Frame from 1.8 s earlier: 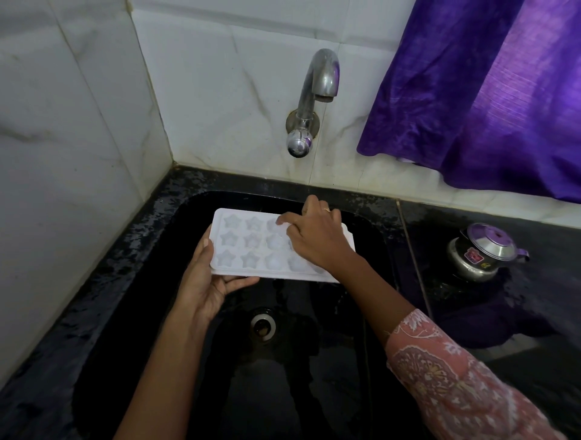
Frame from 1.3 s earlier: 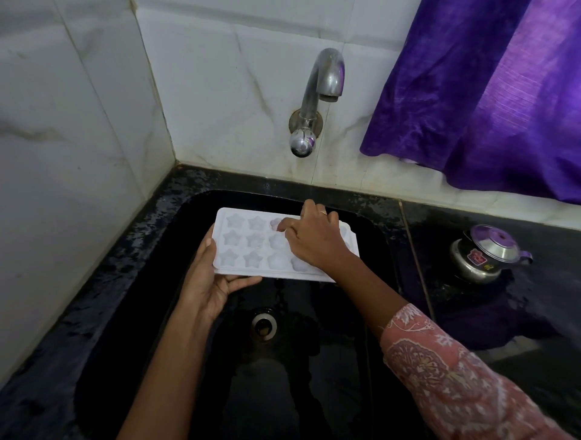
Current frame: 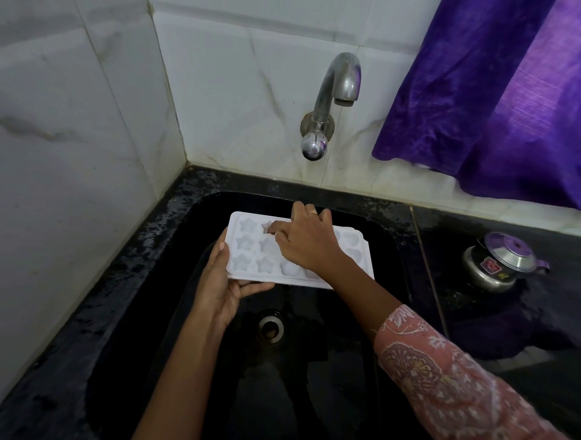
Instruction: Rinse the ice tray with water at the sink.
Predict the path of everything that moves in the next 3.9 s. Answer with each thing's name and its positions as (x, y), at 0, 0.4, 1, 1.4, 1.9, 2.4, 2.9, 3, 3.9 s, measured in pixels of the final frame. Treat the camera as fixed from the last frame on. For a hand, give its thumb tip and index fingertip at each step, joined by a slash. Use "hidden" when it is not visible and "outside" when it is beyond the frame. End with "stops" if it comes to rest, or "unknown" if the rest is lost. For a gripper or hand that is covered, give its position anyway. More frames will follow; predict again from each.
white plastic ice tray: (299, 250) (299, 252) (298, 254) (298, 256) (296, 258) (289, 258) (283, 259) stops
left hand: (229, 238)/(239, 227) (228, 241)/(239, 231) (229, 244)/(241, 234) (229, 245)/(240, 236) (226, 247)/(236, 238) (218, 245)/(230, 231) stops
right hand: (279, 222)/(266, 222) (275, 227)/(263, 224) (259, 226)/(247, 222) (254, 226)/(241, 225) (250, 233)/(239, 225) (341, 244)/(321, 233) (351, 261)/(330, 253) (352, 260)/(331, 255) (353, 258)/(338, 257)

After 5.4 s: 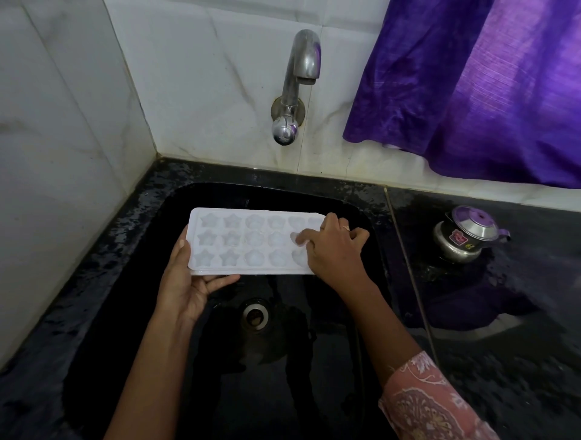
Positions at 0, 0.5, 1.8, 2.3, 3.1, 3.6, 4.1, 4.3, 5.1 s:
right hand: (311, 233)/(295, 231) (288, 237)/(269, 232) (279, 238)/(251, 230) (276, 238)/(250, 228) (250, 243)/(227, 228) (251, 237)/(227, 228) (255, 235)/(229, 227) (233, 234)/(208, 222) (216, 239)/(193, 225)

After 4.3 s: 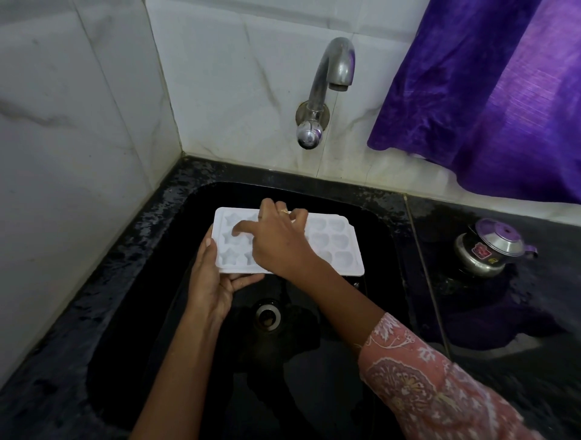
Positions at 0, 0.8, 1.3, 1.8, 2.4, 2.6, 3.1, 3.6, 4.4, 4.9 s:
white plastic ice tray: (287, 241) (281, 236) (279, 237) (273, 238) (271, 237) (270, 238) (273, 240) (275, 241) (282, 240) (280, 240)
left hand: (214, 234)/(227, 224) (205, 230)/(221, 221) (204, 228)/(216, 216) (197, 229)/(210, 216) (199, 227)/(209, 216) (196, 230)/(206, 216) (201, 230)/(212, 216) (202, 233)/(211, 220) (210, 231)/(219, 219) (208, 231)/(217, 218)
right hand: (255, 234)/(231, 221) (238, 238)/(216, 224) (316, 242)/(284, 225) (354, 260)/(323, 245) (351, 267)/(323, 244) (350, 265)/(322, 248) (347, 265)/(315, 243) (338, 267)/(309, 251) (334, 265)/(303, 242) (322, 268)/(290, 248)

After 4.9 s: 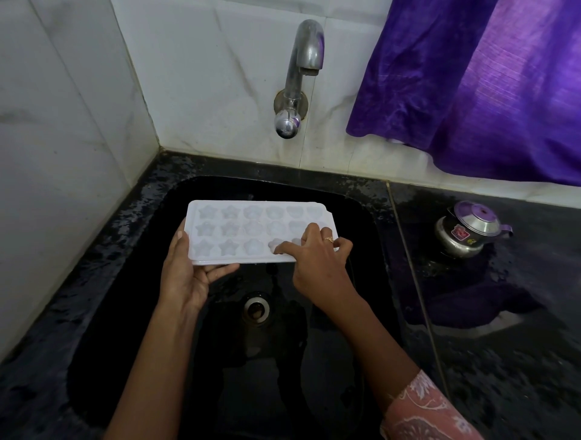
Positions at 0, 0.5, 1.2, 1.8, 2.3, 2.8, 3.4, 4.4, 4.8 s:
white plastic ice tray: (262, 231) (263, 233) (268, 232) (267, 231) (272, 232) (273, 230) (270, 230) (275, 232) (276, 238)
left hand: (186, 226)/(196, 212) (187, 227)/(198, 214) (191, 227)/(203, 213) (190, 227)/(202, 212) (194, 226)/(205, 212) (196, 227)/(207, 213) (194, 229)/(216, 224) (196, 229)/(220, 226) (200, 232)/(219, 226)
right hand: (304, 257)/(272, 238) (297, 261)/(269, 241) (282, 258)/(252, 239) (283, 259)/(252, 239) (254, 256)/(231, 238) (257, 254)/(235, 237) (236, 252)/(217, 231) (237, 243)/(219, 226) (340, 236)/(337, 234)

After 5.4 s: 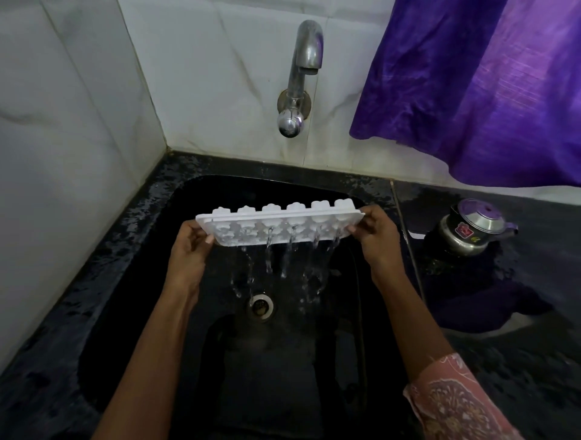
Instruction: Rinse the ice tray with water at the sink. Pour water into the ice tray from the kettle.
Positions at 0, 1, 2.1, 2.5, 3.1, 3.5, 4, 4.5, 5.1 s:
white plastic ice tray: (281, 224) (343, 269) (482, 303) stops
small lidded steel kettle: (472, 227) (472, 227) (472, 227) (472, 227) (472, 227) (478, 227) (540, 238) outside outside
left hand: (213, 236)/(215, 224) (258, 273)/(258, 252) (415, 294)/(410, 281) (413, 292)/(404, 279) (490, 244)/(447, 211) (500, 237)/(464, 212) (575, 251)/(518, 218) (532, 321)/(455, 253) (491, 347)/(415, 262)
right hand: (349, 228)/(353, 217) (429, 281)/(431, 258) (551, 313)/(538, 303) (553, 309)/(541, 301) (521, 239)/(517, 228) (501, 229)/(510, 230) outside outside outside

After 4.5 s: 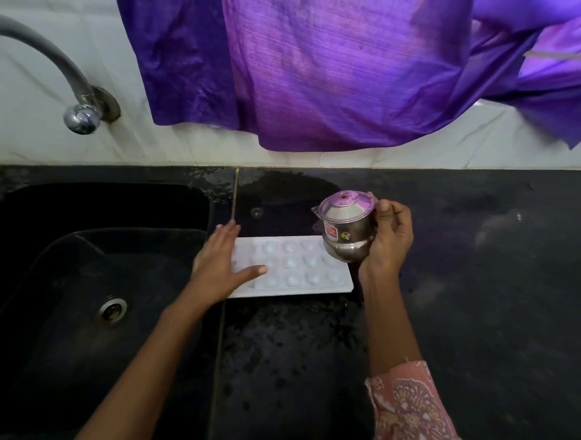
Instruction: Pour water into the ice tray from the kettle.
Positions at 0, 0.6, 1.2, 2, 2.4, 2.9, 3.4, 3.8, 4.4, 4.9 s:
small lidded steel kettle: (348, 226) (371, 238) (371, 240) (366, 237) (356, 237) (350, 237) (354, 237) (350, 236) (337, 238) (334, 239)
left hand: (271, 268)/(240, 222) (255, 301)/(216, 236) (250, 301)/(216, 238) (256, 295)/(214, 238) stops
right hand: (380, 201)/(379, 205) (395, 209)/(402, 215) (392, 209)/(400, 214) (395, 210)/(400, 213) (379, 206)/(387, 210) (368, 202)/(376, 207) (371, 202)/(379, 207) (373, 203)/(380, 208) (353, 204)/(360, 208) (347, 202)/(356, 205)

